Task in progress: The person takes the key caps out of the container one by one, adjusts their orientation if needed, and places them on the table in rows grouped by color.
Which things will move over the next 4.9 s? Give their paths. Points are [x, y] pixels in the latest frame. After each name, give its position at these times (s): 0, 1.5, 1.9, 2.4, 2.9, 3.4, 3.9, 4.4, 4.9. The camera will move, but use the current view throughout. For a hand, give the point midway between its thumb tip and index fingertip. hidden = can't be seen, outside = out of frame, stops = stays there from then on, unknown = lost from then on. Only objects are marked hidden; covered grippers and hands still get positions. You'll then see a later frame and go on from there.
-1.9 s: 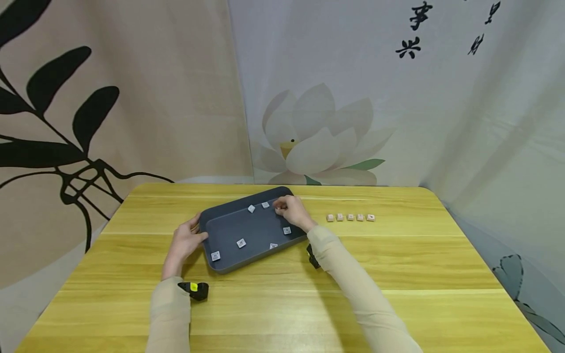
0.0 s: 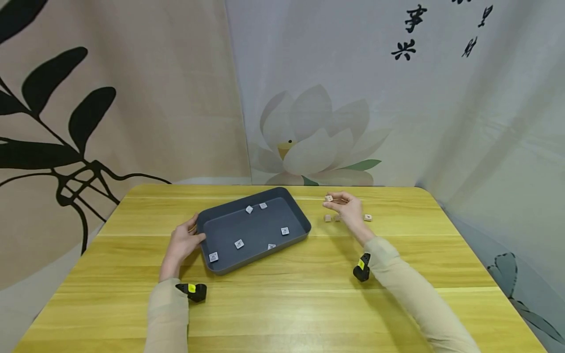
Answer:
pale pink keycap: [328, 198] [381, 213] [379, 216] stops
right hand: [320, 199] [374, 212] [372, 216] [372, 217] [375, 202] [322, 196] [271, 226] [264, 243] [264, 242]

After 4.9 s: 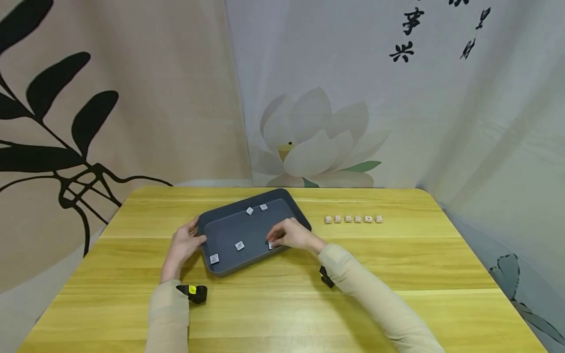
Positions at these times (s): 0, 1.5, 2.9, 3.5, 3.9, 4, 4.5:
white keycap: [271, 244] [282, 219] [324, 228] [329, 230] stops
right hand: [264, 243] [275, 220] [318, 228] [325, 231] [325, 230] [325, 231] [319, 212]

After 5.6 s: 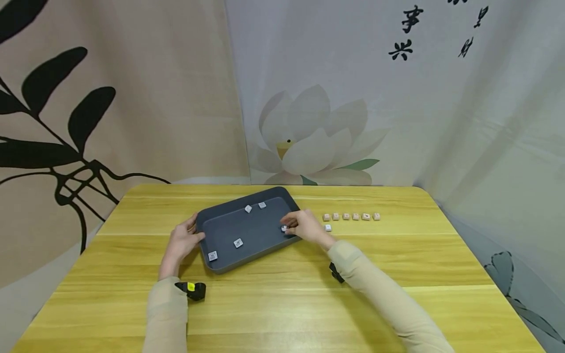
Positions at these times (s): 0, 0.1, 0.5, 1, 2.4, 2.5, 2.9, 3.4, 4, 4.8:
white keycap: [283, 228] [283, 228] [283, 226] [288, 220] [327, 220] [328, 220] [334, 220] [336, 219] [339, 222] [338, 226]
right hand: [277, 227] [278, 228] [276, 225] [282, 218] [320, 220] [321, 221] [325, 221] [329, 219] [334, 223] [333, 227]

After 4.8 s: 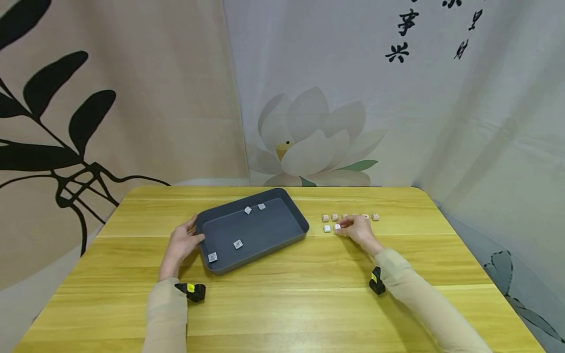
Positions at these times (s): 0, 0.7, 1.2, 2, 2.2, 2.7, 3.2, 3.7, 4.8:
white keycap: [237, 244] [237, 244] [237, 244] [238, 244] [239, 243] [244, 226] [247, 223] [255, 220] [341, 220]
right hand: [332, 227] [302, 211] [243, 227] [231, 243] [231, 241] [237, 224] [240, 220] [249, 219] [336, 219]

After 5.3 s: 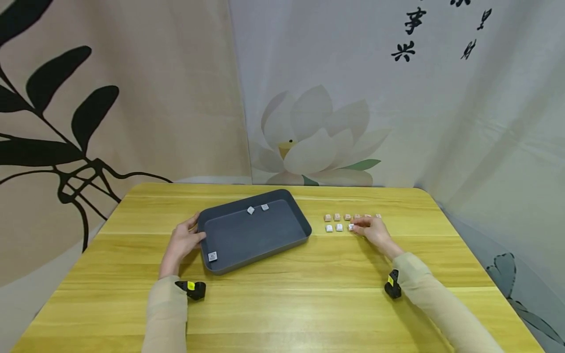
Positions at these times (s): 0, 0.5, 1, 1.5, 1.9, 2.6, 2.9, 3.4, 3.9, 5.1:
white keycap: [212, 256] [212, 256] [212, 256] [212, 256] [212, 256] [211, 253] [212, 252] [221, 238] [222, 235] [224, 226]
right hand: [346, 225] [346, 226] [345, 218] [271, 217] [221, 234] [205, 253] [206, 250] [214, 238] [213, 234] [218, 225]

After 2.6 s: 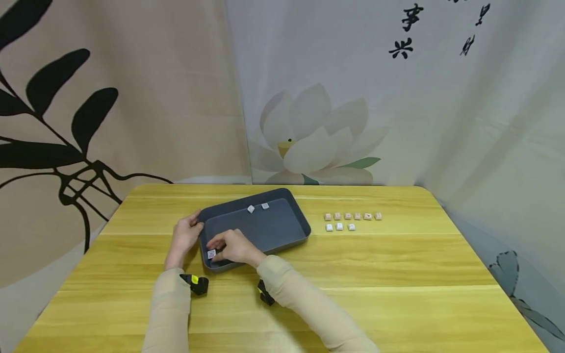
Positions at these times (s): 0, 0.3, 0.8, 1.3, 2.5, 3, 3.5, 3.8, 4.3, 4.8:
white keycap: [211, 253] [212, 252] [221, 238] [221, 234] [224, 226] [261, 218] [317, 212] [339, 217] [360, 223] [361, 226]
right hand: [205, 253] [206, 250] [213, 238] [213, 234] [218, 225] [255, 218] [311, 212] [334, 217] [354, 224] [355, 227]

